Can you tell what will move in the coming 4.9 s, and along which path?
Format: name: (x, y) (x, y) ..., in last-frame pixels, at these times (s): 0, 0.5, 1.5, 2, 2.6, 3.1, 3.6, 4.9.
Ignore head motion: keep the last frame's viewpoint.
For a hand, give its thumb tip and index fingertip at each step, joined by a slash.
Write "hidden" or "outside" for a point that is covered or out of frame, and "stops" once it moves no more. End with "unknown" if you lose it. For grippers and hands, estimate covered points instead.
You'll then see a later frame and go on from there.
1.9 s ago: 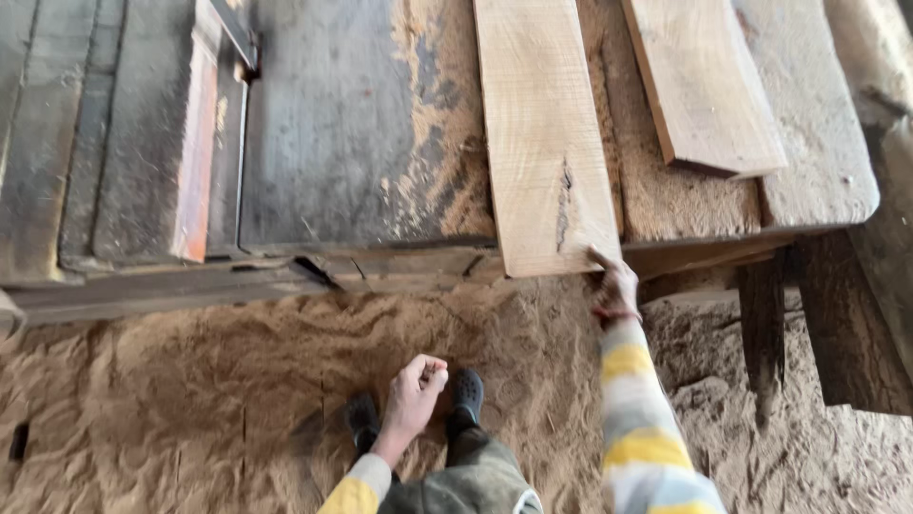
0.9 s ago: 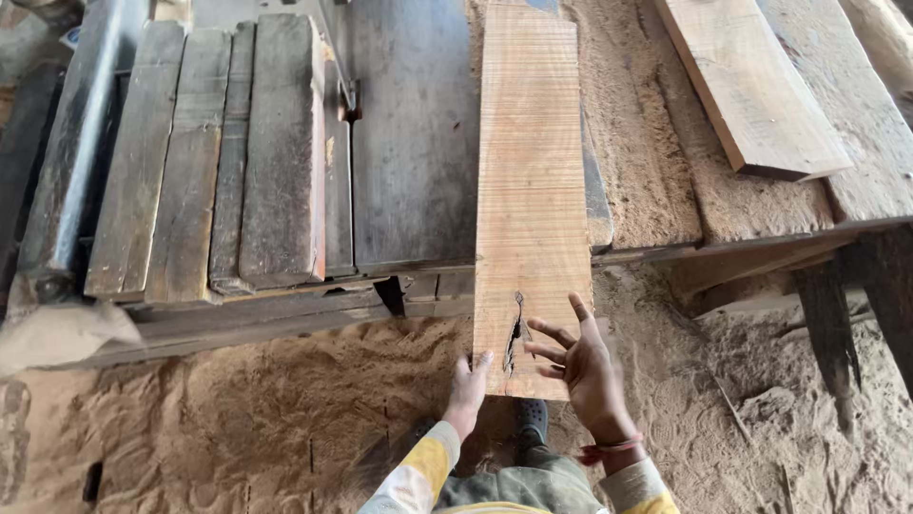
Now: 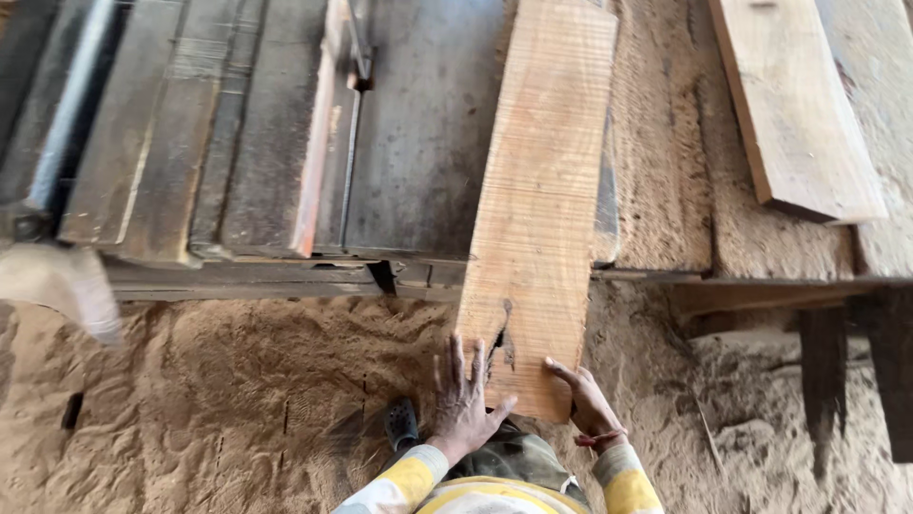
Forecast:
wide wooden plank with dark knot: (542, 200) (477, 207) (429, 186) (436, 168) (414, 268) (357, 356) (363, 325) (368, 271)
left hand: (516, 399)/(476, 339) (469, 350)/(479, 330) (288, 249)/(313, 255) (401, 276)/(390, 304) (359, 423)/(365, 440) outside (305, 469)/(292, 508) (321, 372)/(330, 392)
right hand: (550, 361)/(540, 362) (515, 342)/(511, 329) (458, 274)/(485, 239) (474, 258)/(502, 242) (439, 425)/(469, 385) outside/(410, 473) (374, 476)/(411, 433) (381, 358)/(409, 323)

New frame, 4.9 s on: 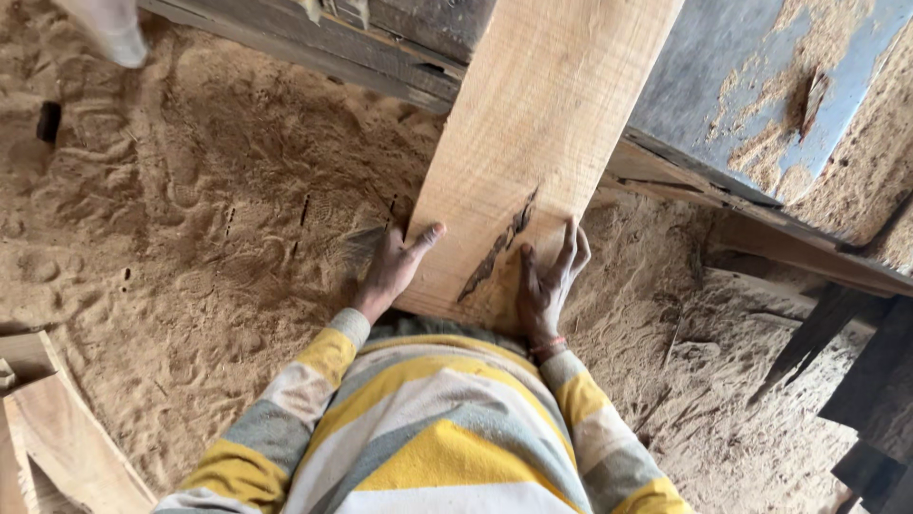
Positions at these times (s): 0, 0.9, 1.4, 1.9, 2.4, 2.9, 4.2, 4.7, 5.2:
wide wooden plank with dark knot: (535, 128) outside outside outside outside outside outside (502, 223) (494, 194)
left hand: (439, 232)/(431, 249) (459, 174)/(493, 133) (482, 91)/(530, 46) (508, 13)/outside outside outside (526, 163)/(509, 96) (381, 373)/(374, 391) (381, 332)/(370, 345)
right hand: (526, 246)/(573, 219) (587, 121)/(627, 87) (624, 40)/(664, 5) (619, 5)/outside outside outside (583, 207)/(636, 174) (460, 399)/(495, 362) (464, 369)/(499, 328)

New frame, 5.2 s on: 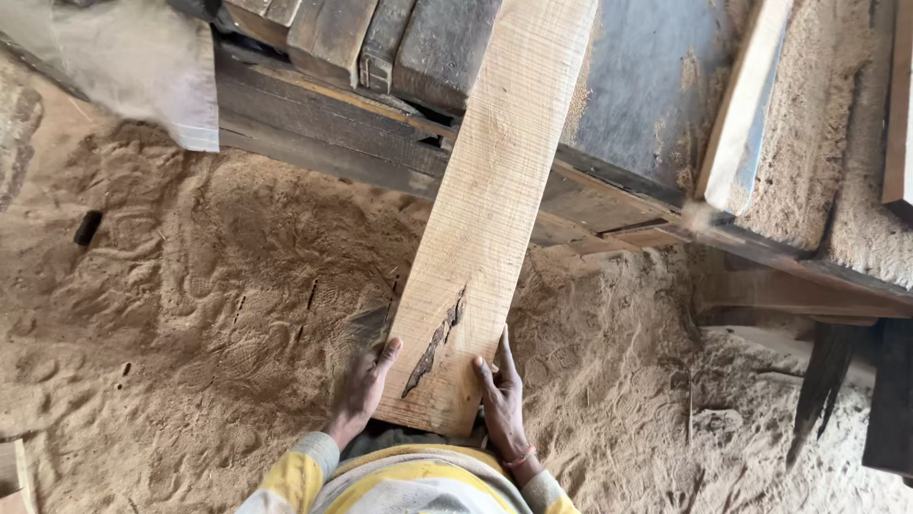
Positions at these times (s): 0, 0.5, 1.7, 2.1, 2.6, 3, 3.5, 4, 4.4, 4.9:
wide wooden plank with dark knot: (488, 207) (501, 168) outside outside outside outside outside outside (595, 17) (511, 223)
left hand: (394, 343)/(381, 371) (424, 338)/(391, 287) (471, 155)/(487, 129) (471, 76)/(491, 68) (506, 53)/(497, 25) (503, 51)/(496, 19) (508, 39)/(501, 6) (509, 40)/(502, 4) (527, 170)/(508, 133) (421, 388)/(418, 380)
right hand: (477, 361)/(505, 325) (490, 303)/(517, 269) (549, 109)/(575, 79) (556, 71)/(595, 46) (572, 13)/(606, 7) outside outside outside (542, 200)/(578, 169) (481, 343)/(508, 312)

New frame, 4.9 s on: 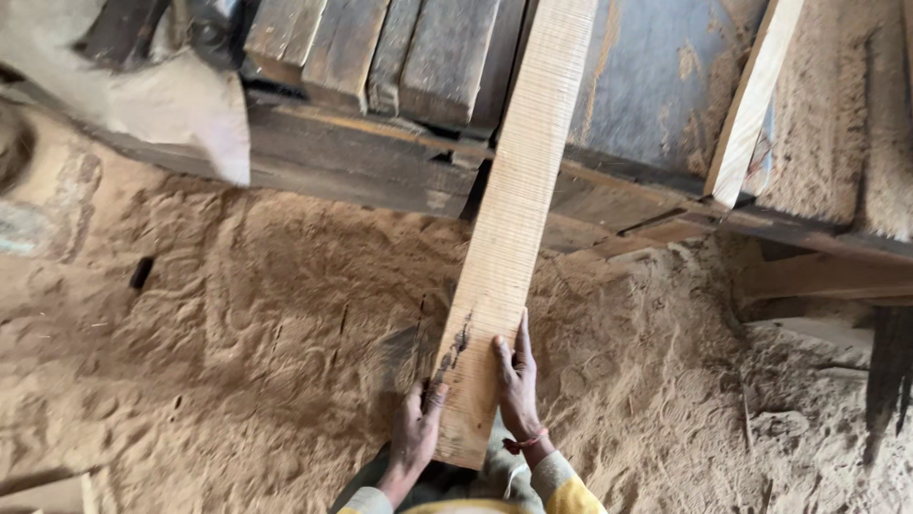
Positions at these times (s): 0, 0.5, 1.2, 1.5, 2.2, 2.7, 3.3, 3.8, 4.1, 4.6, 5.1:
wide wooden plank with dark knot: (516, 221) (487, 204) (489, 158) (498, 120) (520, 24) (524, 3) outside outside outside outside hidden
left hand: (443, 389)/(441, 384) (425, 372)/(420, 362) (434, 321)/(433, 319) (448, 315)/(421, 278) (461, 222)/(465, 201) (460, 144)/(472, 133) (477, 88)/(481, 66) (487, 51)/(486, 40) (488, 51)/(486, 42) (489, 52)/(490, 40) (492, 58)/(489, 38)
right hand: (497, 340)/(523, 308) (477, 321)/(504, 289) (483, 262)/(508, 234) (493, 222)/(518, 196) (513, 133)/(536, 108) (523, 82)/(552, 59) (524, 128)/(543, 91) (540, 55)/(548, 33) (547, 15)/outside (567, 20)/(568, 14) (619, 65)/(619, 67)

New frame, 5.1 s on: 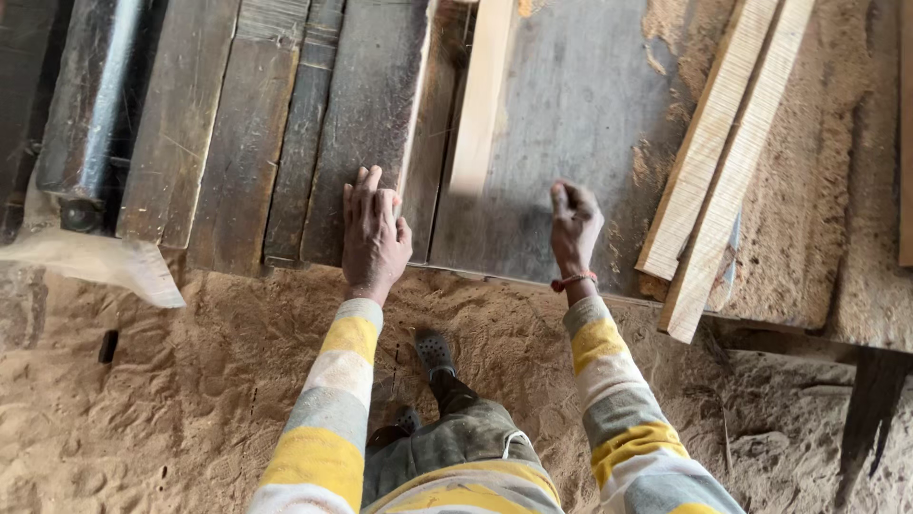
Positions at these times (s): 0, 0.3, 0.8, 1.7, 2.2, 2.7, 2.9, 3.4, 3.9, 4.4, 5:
plain narrow wooden strip: (482, 86) (471, 193) (469, 311) (396, 318) (408, 242) (418, 188) (425, 164) (432, 145) (612, 170) stops
narrow wooden strip with dark knot: hidden hidden hidden (647, 82) (647, 82) (647, 82) (647, 82) (650, 81) (587, 211) (585, 245) (257, 191)
left hand: (401, 215)/(392, 199) (415, 212)/(395, 199) (407, 455)/(412, 416) (369, 464)/(377, 445) (381, 398)/(390, 400) (391, 328)/(400, 345) (392, 279)/(403, 285) (407, 302)/(409, 306) (496, 339)/(481, 339) (559, 368)/(537, 353) (312, 244)/(330, 259)
right hand: (557, 187)/(559, 183) (446, 240)/(512, 192) (453, 339)/(465, 280) (391, 353)/(427, 309) (413, 262)/(441, 223) (417, 203)/(448, 168) (432, 237)/(446, 216) (585, 160)/(616, 151) (561, 317)/(544, 330) (572, 416)/(583, 415) (472, 349)/(495, 339)

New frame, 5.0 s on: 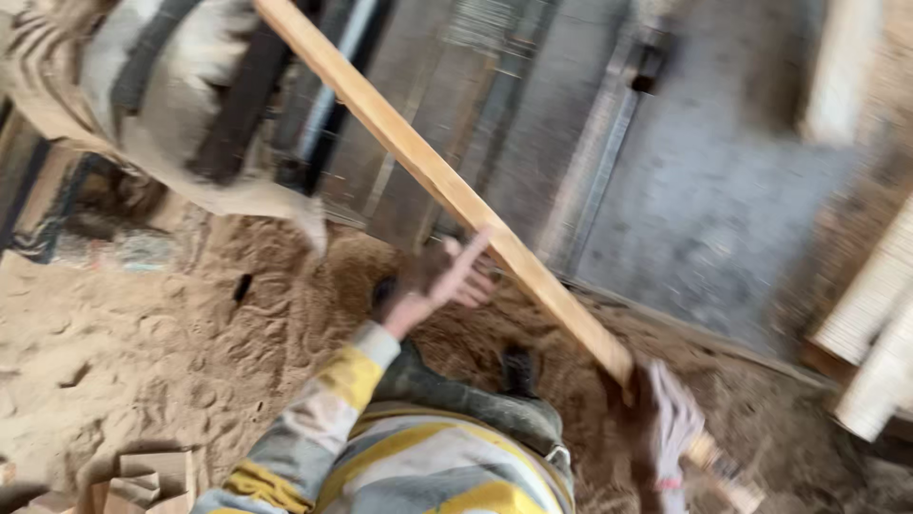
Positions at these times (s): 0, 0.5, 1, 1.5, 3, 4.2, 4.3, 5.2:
narrow wooden strip with dark knot: (435, 178) (367, 86) (432, 1) outside hidden hidden hidden hidden
bundle of pale wooden strips: (877, 328) (877, 328) (877, 328) (877, 328) (861, 337) (811, 398) (788, 392) outside
left hand: (480, 236)/(486, 253) outside/(225, 14) outside outside (877, 287)/(827, 219) (745, 499)/(708, 470) outside/(688, 513) outside
right hand: (604, 375)/(631, 372) (377, 109)/(405, 58) (444, 12)/outside (456, 0)/outside outside (851, 506)/(802, 471) outside/(783, 497) outside

